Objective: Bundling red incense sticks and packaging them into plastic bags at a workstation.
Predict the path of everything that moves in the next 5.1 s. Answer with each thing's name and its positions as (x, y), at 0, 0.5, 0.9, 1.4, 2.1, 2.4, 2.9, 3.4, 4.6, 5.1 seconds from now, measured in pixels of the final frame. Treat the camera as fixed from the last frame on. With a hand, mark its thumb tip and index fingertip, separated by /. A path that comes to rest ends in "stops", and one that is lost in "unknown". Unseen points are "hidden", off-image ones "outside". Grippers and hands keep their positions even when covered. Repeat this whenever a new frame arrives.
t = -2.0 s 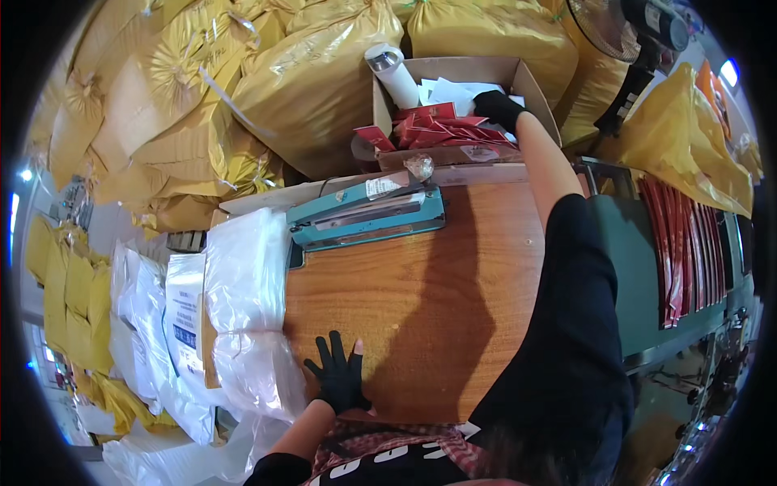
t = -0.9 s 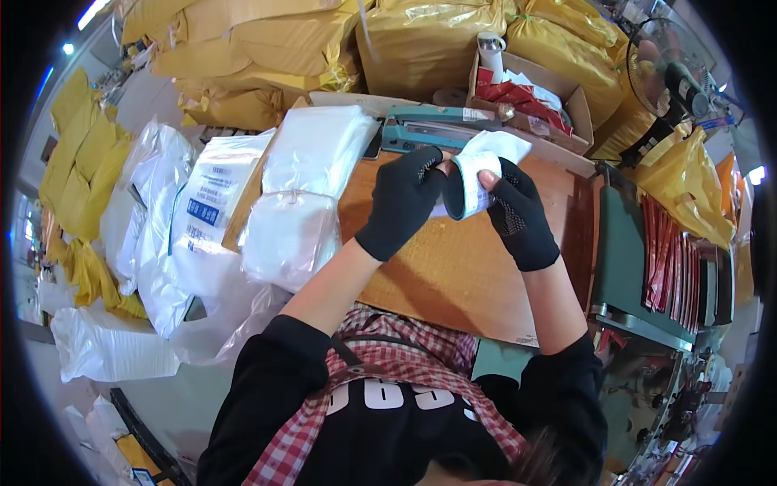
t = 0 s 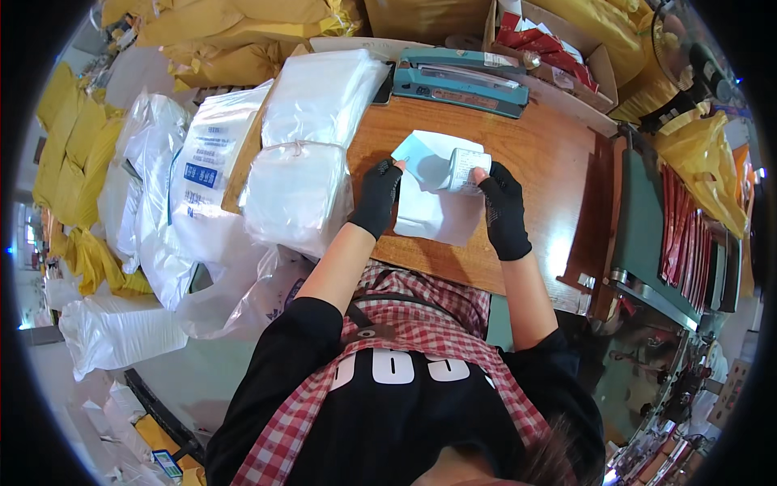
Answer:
roll of white labels with blue backing: (466, 171) (484, 180) (502, 158) (445, 159) (446, 173) (453, 172) (411, 159) (381, 184) stops
small white label sticker: hidden hidden hidden hidden hidden (472, 198) (499, 178) (287, 304) (311, 294) hidden
large translucent plastic bag with blue print: (243, 295) (243, 295) (243, 295) (243, 295) (243, 295) (243, 295) (243, 295) (243, 295) (255, 281) (236, 292)
left hand: (402, 161)/(402, 173) (381, 167)/(386, 164) (376, 173)/(379, 172) (433, 177)/(429, 174) (453, 197)/(442, 189) (461, 196)/(452, 187) (442, 193)/(433, 173) (282, 313)/(284, 307) (311, 295)/(309, 295) (346, 311)/(347, 314)
right hand: (484, 171)/(473, 166) (509, 169)/(495, 162) (519, 175)/(514, 151) (459, 197)/(467, 172) (466, 204)/(465, 184) (474, 200)/(478, 186) (509, 205)/(515, 196) (332, 309)/(304, 293) (241, 304)/(237, 300) (247, 310)/(242, 305)

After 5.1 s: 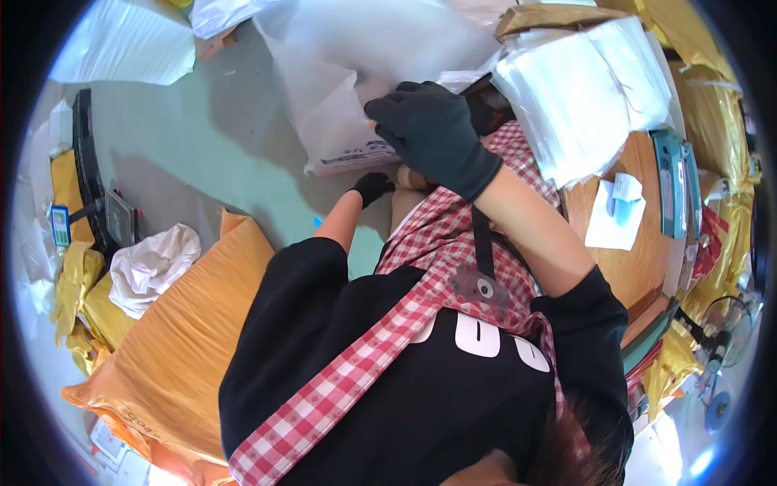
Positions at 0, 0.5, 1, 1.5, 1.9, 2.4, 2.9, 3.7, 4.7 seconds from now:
roll of white labels with blue backing: (625, 193) (625, 193) (609, 198) (618, 238) (681, 275) (693, 243) stops
white paper sheet: (614, 221) (614, 221) (574, 217) (587, 253) (647, 272) (703, 218) stops
large translucent plastic bag with blue print: (358, 79) (332, 71) stops
left hand: (392, 182)/(384, 182) (499, 174)/(505, 159) (608, 206)/(595, 181) (611, 234)/(607, 222) (583, 211)/(600, 199) (584, 217)/(601, 206) (585, 223)/(607, 213) (543, 215)/(572, 225) (468, 451)/(467, 457)
right hand: (381, 124)/(379, 111) (592, 173)/(617, 172) (613, 210)/(607, 217) (625, 264)/(628, 240) (679, 282)/(678, 263) (609, 276)/(613, 277) (562, 301)/(578, 302) (555, 274)/(564, 274) outside

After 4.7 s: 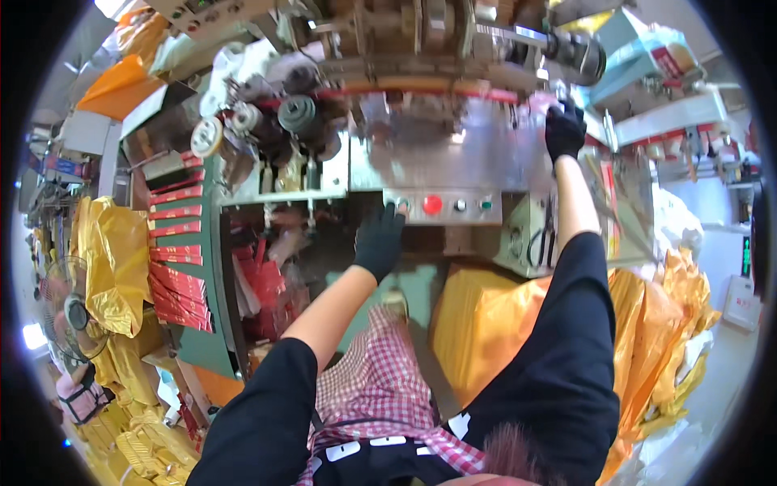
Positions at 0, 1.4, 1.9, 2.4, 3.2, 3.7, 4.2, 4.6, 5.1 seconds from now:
single long red incense packet: hidden hidden (181, 207) (189, 223) (214, 268) (82, 296) hidden hidden hidden
left hand: (397, 240)/(403, 210) (250, 427)/(240, 416) (282, 469)/(280, 466) (338, 485)/(340, 482) (360, 471)/(362, 468) (335, 458)/(335, 455) (352, 457)/(356, 456) (379, 475)/(386, 471) (414, 470)/(418, 464)
right hand: (553, 120)/(552, 113) (274, 364)/(273, 353) (229, 246)/(231, 234) (215, 217)/(217, 208) (240, 279)/(245, 275) (132, 310)/(139, 327) (217, 403)/(218, 405) (210, 445)/(214, 447) (229, 440)/(237, 438)

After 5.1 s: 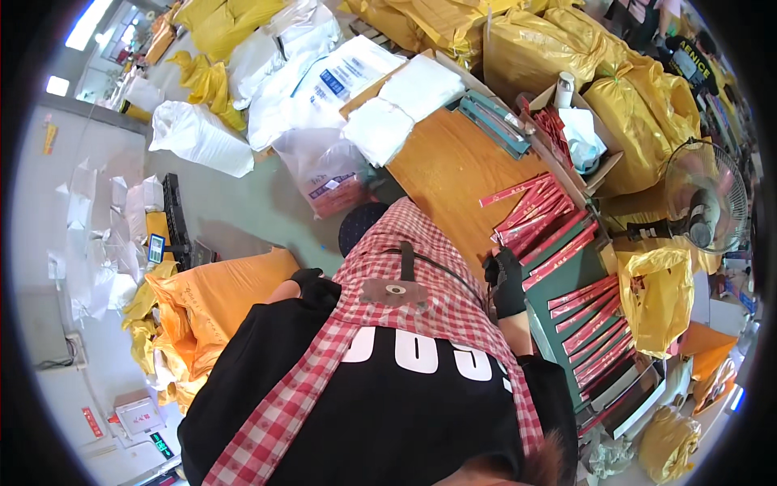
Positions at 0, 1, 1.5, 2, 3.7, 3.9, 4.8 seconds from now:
round black stool: (361, 227) (355, 224) (360, 197) (366, 166) hidden hidden hidden
left hand: (322, 279)/(322, 275) (346, 219)/(343, 208) (369, 195)/(370, 182) (362, 172)/(365, 171) (455, 105)/(463, 97) (484, 98)/(492, 93) (585, 135)/(591, 135)
right hand: (499, 249)/(491, 255) (437, 210)/(439, 195) (443, 206)/(448, 195) (375, 140)/(377, 136) (599, 168)/(604, 169) (595, 149)/(597, 149) (594, 157)/(598, 158)

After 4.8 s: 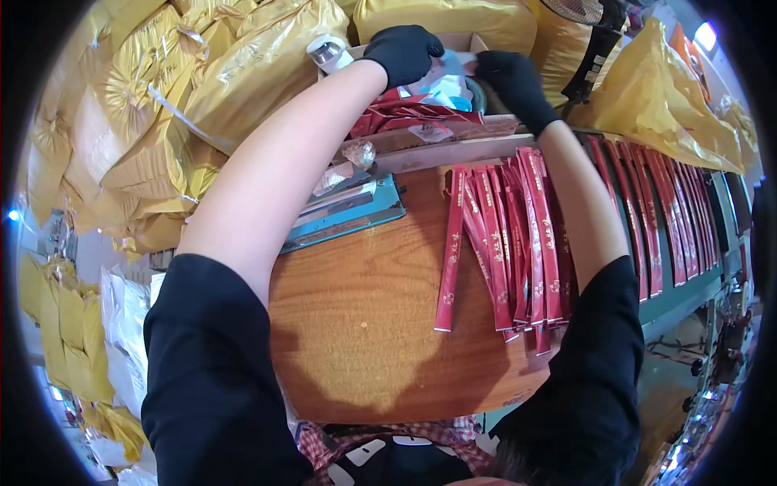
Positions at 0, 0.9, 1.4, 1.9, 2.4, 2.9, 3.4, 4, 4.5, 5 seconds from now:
small white label sticker: (463, 58) (145, 391) (186, 363) (182, 347) hidden hidden hidden hidden hidden hidden
bundle of long red incense packets: (512, 243) (512, 243) (512, 243) (512, 243) (512, 243) (501, 248) (500, 237) (467, 241) (435, 319) (372, 380)
left hand: (429, 61)/(433, 52) (147, 388)/(142, 381) (185, 368)/(186, 365) (183, 347)/(177, 353) (200, 330)/(202, 322) (240, 355)/(232, 332) (458, 249)/(412, 219) (475, 231)/(448, 218) (428, 298)/(429, 284) (359, 359)/(352, 330)
right hand: (473, 70)/(477, 65) (241, 389)/(217, 374) (247, 390)/(240, 368) (246, 391)/(242, 370) (250, 382)/(249, 372) (513, 305)/(543, 280) (522, 261)/(556, 229) (513, 222)/(536, 213) (440, 324)/(434, 299) (363, 375)/(357, 339)

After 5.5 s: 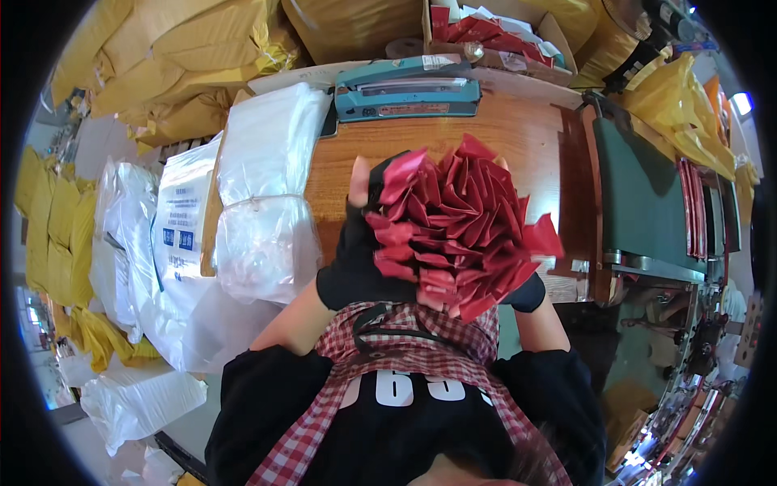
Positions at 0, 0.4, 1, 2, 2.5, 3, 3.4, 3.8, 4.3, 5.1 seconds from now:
bundle of long red incense packets: (455, 228) (447, 166) (447, 198) (420, 193) (367, 236) (381, 245) (398, 278) (398, 287) (405, 298) (395, 295)
left hand: (383, 202)/(440, 174) (434, 229)/(427, 156) (440, 285)/(398, 143) (424, 125)/(427, 127) (341, 186)/(356, 180) (332, 184)/(375, 180) (358, 216)/(398, 214) (358, 233)/(406, 220) (361, 236)/(424, 213) (274, 260)/(252, 237)
right hand: (459, 270)/(470, 187) (436, 236)/(447, 172) (441, 265)/(461, 150) (431, 138)/(414, 142) (355, 203)/(382, 185) (353, 223)/(395, 170) (405, 193)/(401, 160) (392, 198)/(383, 169) (409, 219)/(368, 192) (403, 212)/(361, 207)

